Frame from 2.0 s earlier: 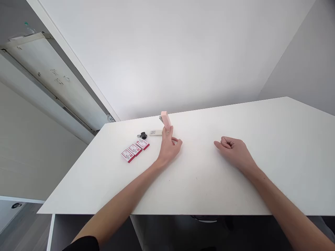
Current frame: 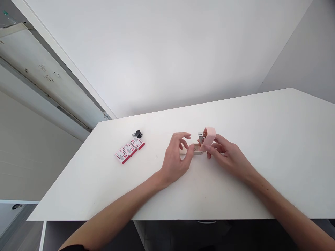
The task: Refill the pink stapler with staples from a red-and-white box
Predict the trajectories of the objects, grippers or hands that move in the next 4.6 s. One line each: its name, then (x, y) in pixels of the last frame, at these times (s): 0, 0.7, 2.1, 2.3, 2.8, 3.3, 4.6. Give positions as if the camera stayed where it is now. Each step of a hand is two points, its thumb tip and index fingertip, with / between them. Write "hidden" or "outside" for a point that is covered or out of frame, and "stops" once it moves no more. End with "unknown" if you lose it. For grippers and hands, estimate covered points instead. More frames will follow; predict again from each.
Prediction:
red-and-white staple box: (138, 143) (138, 143) (138, 143) (138, 143) (138, 143) (138, 143) (156, 146)
left hand: (192, 146)/(191, 137) (194, 143)/(193, 139) (197, 151)/(194, 144) (197, 152)/(194, 145) (195, 151)/(193, 145) (193, 146)/(192, 142) (154, 156)/(146, 144)
right hand: (205, 146)/(201, 141) (204, 148)/(197, 142) (213, 138)/(209, 144) (218, 132)/(216, 135) (226, 136)/(225, 134) (228, 140)/(224, 136) (240, 158)/(235, 156)

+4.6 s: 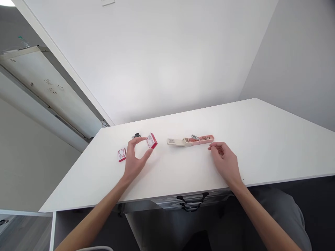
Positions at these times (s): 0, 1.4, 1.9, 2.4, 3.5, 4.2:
red-and-white staple box: (152, 142) (188, 153) (185, 150) (185, 151) (186, 154) (181, 145)
left hand: (150, 148)/(144, 140) (186, 160)/(179, 151) (182, 152)/(180, 149) (184, 155)/(179, 151) (186, 160)/(182, 155) (177, 146)/(175, 137)
right hand: (212, 148)/(210, 147) (198, 150)/(193, 154) (194, 156)/(193, 152) (199, 151)/(196, 154) (196, 156)/(197, 162) (196, 156)/(195, 161)

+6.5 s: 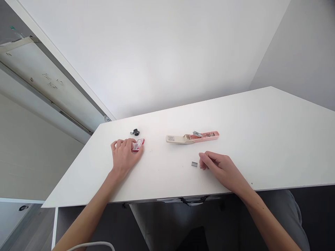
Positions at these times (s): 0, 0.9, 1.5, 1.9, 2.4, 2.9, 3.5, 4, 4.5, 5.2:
pink stapler: (193, 138) (193, 138) (191, 138) (190, 138) (189, 137) (189, 136) (187, 134) (187, 134) (187, 134) (188, 131)
strip of staples: (194, 165) (194, 162) (206, 148) (206, 132) (198, 120) (201, 122) (194, 127) (192, 128) (193, 128) hidden
left hand: (142, 146)/(137, 145) (173, 143)/(173, 136) (174, 144)/(173, 139) (173, 145)/(173, 139) (173, 145)/(173, 139) (173, 144)/(173, 138) stops
right hand: (200, 153)/(205, 170) (194, 161)/(196, 162) (207, 142)/(207, 152) (204, 125)/(204, 134) (195, 115)/(195, 121) (198, 123)/(199, 123) (195, 127)/(192, 127) (195, 127)/(191, 129) (197, 125)/(192, 127) (203, 118)/(204, 117)

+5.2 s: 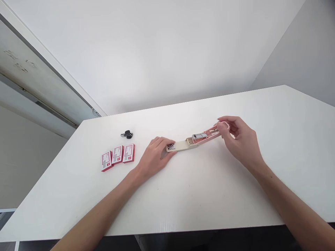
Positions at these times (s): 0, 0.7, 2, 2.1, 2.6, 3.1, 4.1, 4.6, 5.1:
pink stapler: (197, 139) (188, 146) (191, 152) stops
red-and-white staple box: (129, 153) (129, 153) (129, 153) (129, 153) (129, 153) (129, 153) (129, 158) (175, 164) (180, 164)
red-and-white staple box: (118, 155) (118, 155) (118, 155) (118, 155) (117, 155) (122, 153) (127, 156) (174, 162) (179, 162)
red-and-white staple box: (107, 161) (107, 161) (107, 161) (107, 161) (108, 161) (110, 157) (124, 154) (172, 158) (177, 158)
left hand: (176, 151)/(176, 145) (179, 160)/(175, 138) (175, 153)/(173, 140) (169, 153)/(169, 141) (122, 167)/(117, 148) (127, 163)/(120, 143) (131, 167)/(127, 139) (182, 175)/(176, 141) (181, 172)/(172, 141)
right hand: (219, 124)/(218, 122) (197, 146)/(193, 141) (201, 145)/(196, 146) (202, 142)/(198, 145) (203, 142)/(201, 146) (203, 142)/(201, 146) (204, 142)/(201, 147) (201, 147)/(201, 151) (201, 156)/(197, 163)

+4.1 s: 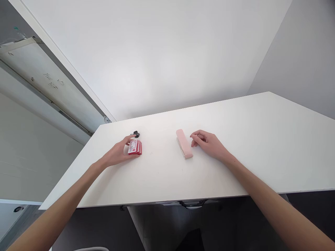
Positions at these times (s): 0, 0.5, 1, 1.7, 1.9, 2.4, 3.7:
red-and-white staple box: (137, 151) (172, 153) (175, 153) stops
red-and-white staple box: (136, 149) (171, 151) (174, 151) stops
red-and-white staple box: (133, 146) (169, 148) (172, 148) stops
black-headed keys: (136, 134) (136, 134) (136, 134) (136, 134) (136, 134) (136, 134) (175, 138)
left hand: (138, 155)/(136, 136) (176, 160)/(172, 136) (175, 157)/(169, 136) (170, 142)/(169, 139) (153, 138)/(150, 133) (139, 142)/(135, 132) (163, 134)/(170, 129)
right hand: (192, 135)/(192, 140) (190, 139)/(191, 143) (190, 145)/(188, 151) stops

